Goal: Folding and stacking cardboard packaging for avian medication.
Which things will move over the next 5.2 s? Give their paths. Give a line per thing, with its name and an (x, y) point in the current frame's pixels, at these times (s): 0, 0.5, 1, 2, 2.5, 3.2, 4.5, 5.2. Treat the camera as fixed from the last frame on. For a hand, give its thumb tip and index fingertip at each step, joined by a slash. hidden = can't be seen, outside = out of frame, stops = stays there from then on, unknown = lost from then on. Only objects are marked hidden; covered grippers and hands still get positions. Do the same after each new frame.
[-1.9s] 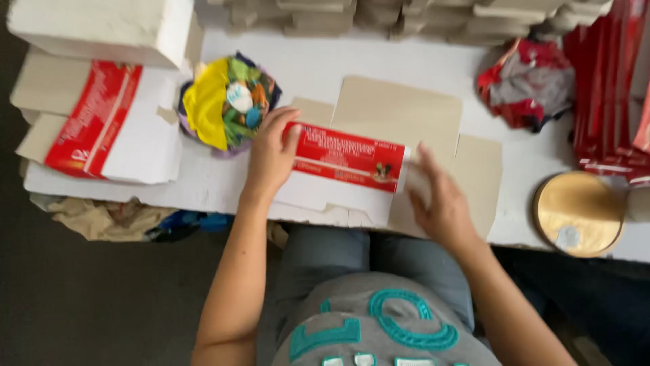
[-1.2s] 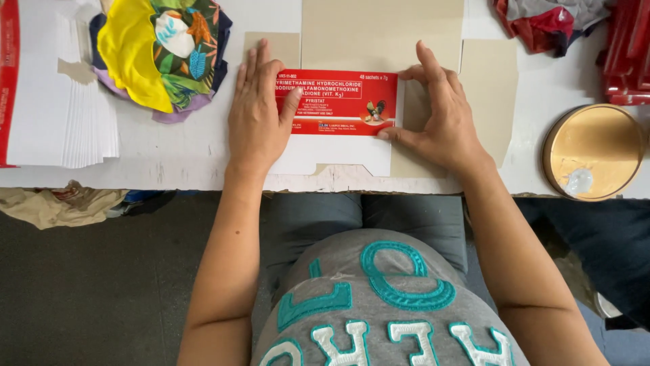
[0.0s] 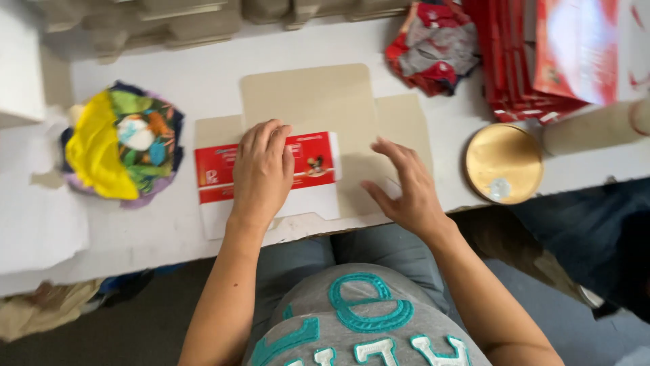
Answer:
left hand: (286, 151)/(284, 128) (313, 138)/(305, 132) (303, 137)/(298, 132) (308, 144)/(301, 138) (308, 143)/(299, 137) (307, 143)/(299, 136) (304, 143)/(299, 138) (300, 147)/(297, 144)
right hand: (365, 185)/(383, 137) (482, 208)/(504, 184) (474, 209)/(488, 191) (321, 172)/(315, 140) (329, 203)/(324, 172) (317, 175)/(314, 141) (344, 199)/(350, 161) (422, 142)/(450, 107)

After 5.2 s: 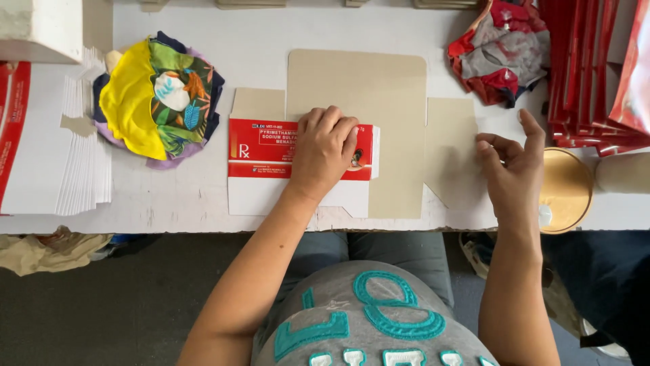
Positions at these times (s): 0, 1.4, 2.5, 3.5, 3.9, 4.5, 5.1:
red and white medicine carton: (350, 137) (336, 140) (338, 142) (339, 139) (345, 143) (337, 146) (333, 140)
round multicolored cloth pad: (158, 100) (158, 100) (328, 154) (334, 173) (293, 137) (165, 115) (165, 115)
left hand: (355, 129)/(352, 125) (358, 127)/(355, 124) (368, 166)/(370, 135) (372, 166)/(363, 146) (325, 124)/(312, 104) (297, 145)/(271, 111) (304, 160)/(277, 111)
right hand: (482, 146)/(521, 114) (352, 170)/(382, 108) (385, 156)/(392, 109) (385, 157)/(397, 108) (372, 161)/(395, 110) (353, 184)/(390, 112) (358, 141)/(392, 64)

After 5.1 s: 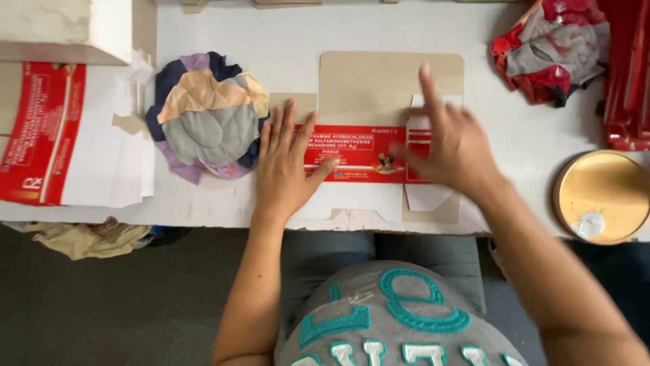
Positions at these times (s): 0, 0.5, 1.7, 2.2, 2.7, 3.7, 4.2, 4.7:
red and white medicine carton: (366, 142) (352, 139) hidden hidden hidden hidden hidden hidden
red and white medicine carton: hidden hidden (384, 136) (385, 143) (372, 149) (374, 139) stops
left hand: (336, 161)/(312, 113) (275, 141)/(257, 94) (328, 144)/(303, 107) (341, 141)/(325, 101) (390, 130)/(381, 119) stops

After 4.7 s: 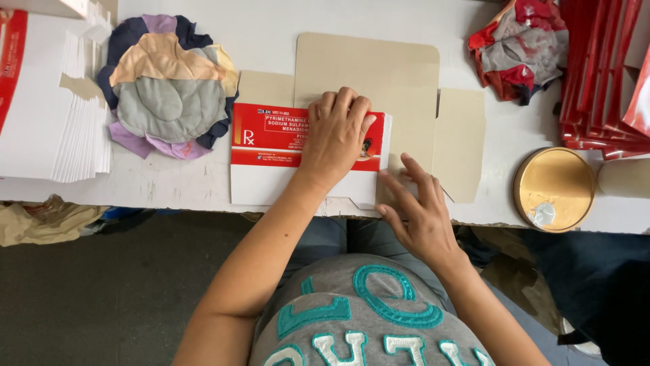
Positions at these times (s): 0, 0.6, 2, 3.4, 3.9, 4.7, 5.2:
red and white medicine carton: (355, 124) (358, 125) (345, 125) (346, 109) (366, 140) (348, 133) (349, 135)
left hand: (375, 117)/(367, 107) (375, 115)/(367, 109) (370, 117)/(366, 108) (380, 149)/(383, 67) (326, 117)/(318, 91) (310, 117)/(298, 108) (319, 126)/(298, 115)
right hand: (379, 205)/(385, 172) (455, 173)/(497, 138) (433, 169)/(470, 123) (522, 254)/(542, 126) (396, 145)/(430, 96) (413, 138)/(424, 100) (360, 171)/(418, 102)

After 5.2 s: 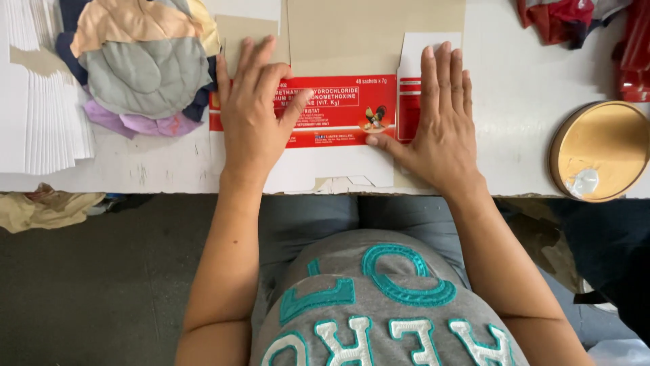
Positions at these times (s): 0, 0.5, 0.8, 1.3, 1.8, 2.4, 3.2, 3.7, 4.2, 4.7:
round multicolored cloth pad: (139, 59) (139, 59) (139, 59) (139, 59) (139, 59) (336, 120) (256, 135) (133, 39) stops
left hand: (312, 90)/(286, 78) (316, 97)/(287, 83) (314, 98)/(286, 83) (314, 102)/(283, 76) (261, 78)/(242, 51) (379, 118)/(384, 78) (281, 131)/(302, 108) (275, 99)/(239, 47) (304, 102)/(284, 50) (306, 117)/(295, 61)
right hand: (364, 141)/(432, 52) (399, 114)/(416, 55) (415, 102)/(424, 49) (364, 144)/(420, 53) (378, 128)/(415, 60) (406, 130)/(422, 62) (391, 113)/(429, 52) (366, 138)/(429, 53) (365, 153)/(429, 57) (367, 164)/(423, 60)

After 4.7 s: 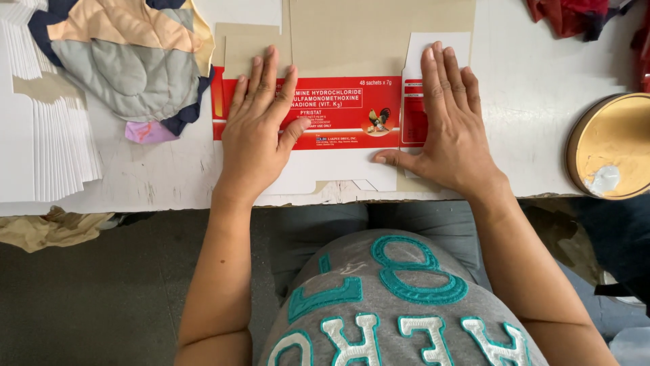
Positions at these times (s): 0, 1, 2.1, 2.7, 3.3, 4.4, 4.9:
red and white medicine carton: hidden hidden outside (396, 74) (393, 85) (357, 86) (363, 81)
left hand: (310, 122)/(296, 67) (293, 114)/(278, 76) (385, 134)/(383, 84) (252, 87)/(242, 49) (301, 95)/(271, 43) (386, 68)/(376, 53) (396, 62)/(380, 50)
right hand: (374, 167)/(429, 59) (378, 156)/(439, 45) outside (410, 132)/(439, 68) (408, 137)/(444, 64) (587, 184)/(647, 159) (576, 172)/(622, 144)

